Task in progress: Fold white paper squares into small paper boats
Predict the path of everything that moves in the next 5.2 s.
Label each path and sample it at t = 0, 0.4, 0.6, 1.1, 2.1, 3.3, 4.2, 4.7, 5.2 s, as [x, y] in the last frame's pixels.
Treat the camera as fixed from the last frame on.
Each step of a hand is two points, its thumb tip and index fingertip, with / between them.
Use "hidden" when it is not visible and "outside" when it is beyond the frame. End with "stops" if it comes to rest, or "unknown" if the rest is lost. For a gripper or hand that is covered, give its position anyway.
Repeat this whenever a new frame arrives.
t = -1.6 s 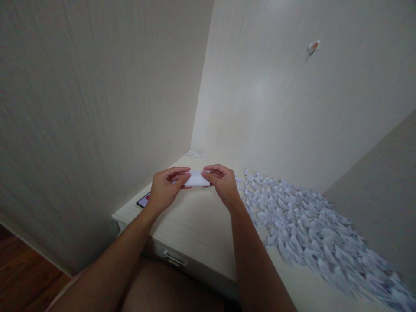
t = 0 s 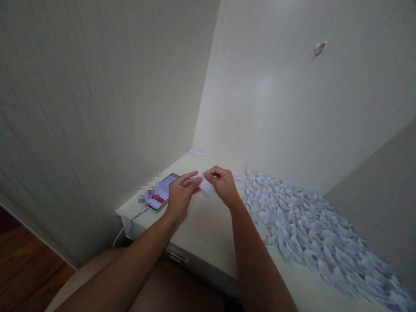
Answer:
white paper square: [206, 185] [206, 184] [207, 184] [207, 182] [212, 180] [205, 175] [207, 178] stops
left hand: [204, 177]/[199, 172] [204, 177]/[199, 171] [206, 181]/[201, 175] [211, 186]/[207, 184] [209, 193]/[214, 181] [207, 184]/[208, 184] [207, 183]/[203, 183] [205, 179]/[200, 174] [205, 179]/[201, 175]
right hand: [204, 173]/[204, 177] [205, 173]/[207, 178] [206, 173]/[207, 178] [207, 171]/[208, 177] [213, 169]/[214, 173] [209, 181]/[209, 181] [209, 180]/[216, 187] [206, 178]/[213, 177] [205, 177]/[207, 175]

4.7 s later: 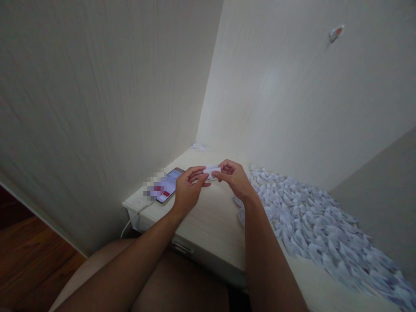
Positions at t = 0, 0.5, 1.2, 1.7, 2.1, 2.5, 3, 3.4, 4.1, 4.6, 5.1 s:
left hand: [211, 173]/[205, 168] [211, 173]/[206, 170] [211, 174]/[208, 171] [213, 176]/[210, 178] [215, 176]/[213, 180] [212, 174]/[209, 173] [209, 172]/[208, 173] [208, 171]/[210, 171] [209, 173]/[208, 170] [207, 170]/[206, 173] [207, 169]/[203, 171]
right hand: [212, 173]/[219, 171] [212, 171]/[213, 169] [211, 173]/[211, 176] [212, 178]/[212, 181] [213, 176]/[212, 180] [211, 171]/[211, 173] stops

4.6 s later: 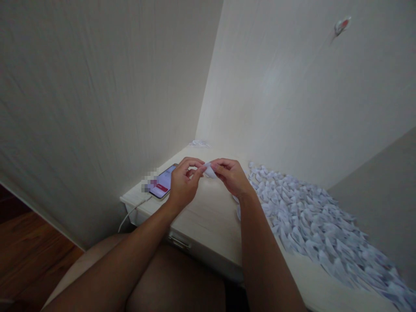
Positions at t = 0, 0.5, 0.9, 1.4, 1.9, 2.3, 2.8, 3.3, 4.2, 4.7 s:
left hand: [206, 165]/[204, 169] [206, 164]/[202, 167] [206, 166]/[202, 167] [205, 166]/[203, 166] [207, 165]/[203, 166] [205, 165]/[203, 166] [206, 166]/[204, 169] [208, 166]/[206, 170] [209, 169]/[208, 183] [213, 177]/[214, 165]
right hand: [210, 166]/[209, 166] [207, 168]/[207, 168] [206, 168]/[206, 168] [205, 169]/[205, 171] [208, 166]/[207, 168] [208, 165]/[208, 168] [207, 164]/[208, 167] [208, 161]/[208, 165] [211, 159]/[211, 164] [215, 159]/[217, 164]

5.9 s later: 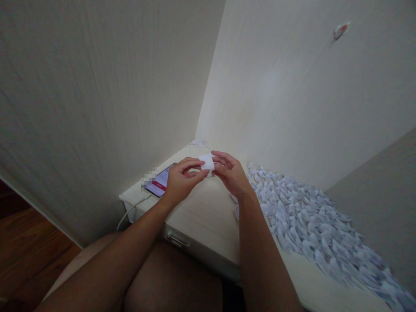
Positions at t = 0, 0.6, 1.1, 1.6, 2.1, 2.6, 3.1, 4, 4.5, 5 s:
white paper square: [207, 163] [204, 166] [212, 186] [203, 211] [201, 216] [202, 217] [202, 217] [198, 218] [205, 214] [204, 216]
left hand: [209, 171]/[205, 164] [208, 171]/[199, 165] [209, 181]/[209, 177] [204, 202]/[202, 205] [200, 210]/[204, 213] [197, 211]/[203, 216] [200, 212]/[203, 216] [188, 220]/[194, 215] [197, 220]/[204, 218] [198, 220]/[204, 218]
right hand: [214, 165]/[212, 154] [208, 165]/[209, 162] [221, 187]/[222, 181] [210, 216]/[206, 211] [210, 217]/[203, 209] [210, 217]/[202, 208] [210, 216]/[201, 207] [208, 217]/[202, 209] [207, 211]/[209, 200] [210, 212]/[209, 211]

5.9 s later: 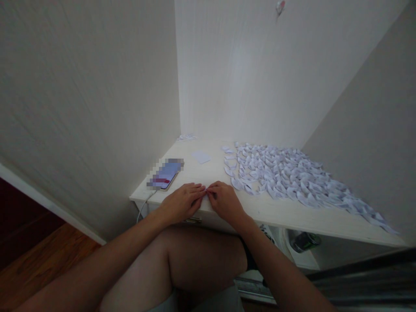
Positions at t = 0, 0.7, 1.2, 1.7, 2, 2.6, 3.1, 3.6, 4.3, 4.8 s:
white paper square: [205, 193] [207, 198] [203, 191] [218, 181] [218, 180] [222, 180] [219, 179] [220, 180] [220, 184] [222, 185]
left hand: [201, 199]/[209, 193] [205, 201]/[208, 195] [205, 193]/[204, 190] [219, 182]/[217, 180] [223, 188]/[217, 188] [224, 181]/[220, 187] [223, 183]/[220, 186] [226, 185]/[225, 187] [225, 184]/[223, 187] [227, 190]/[223, 189]
right hand: [209, 192]/[204, 193] [215, 205]/[211, 195] [212, 209]/[211, 195] [219, 189]/[225, 176] [221, 182]/[217, 173] [223, 182]/[220, 175] [226, 183]/[221, 176] [229, 185]/[223, 179] [227, 182]/[225, 186] [222, 185]/[223, 180]

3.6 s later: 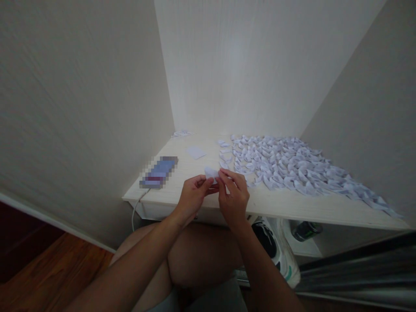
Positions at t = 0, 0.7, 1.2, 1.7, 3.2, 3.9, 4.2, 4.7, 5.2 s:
white paper square: [212, 174] [212, 178] [215, 178] [211, 178] [216, 179] [214, 180] [211, 182] stops
left hand: [217, 178]/[217, 181] [217, 177]/[216, 181] [219, 184]/[216, 183] [217, 179]/[213, 181] [215, 179]/[212, 176] [209, 178]/[203, 178] [206, 178]/[203, 180] [205, 185]/[203, 187] [206, 192]/[207, 185]
right hand: [220, 178]/[214, 173] [220, 175]/[218, 179] [215, 179]/[216, 174] [212, 179]/[214, 180] [216, 178]/[216, 180] [222, 174]/[219, 183] [219, 178]/[217, 184] [215, 185]/[216, 182] [221, 184]/[217, 182]

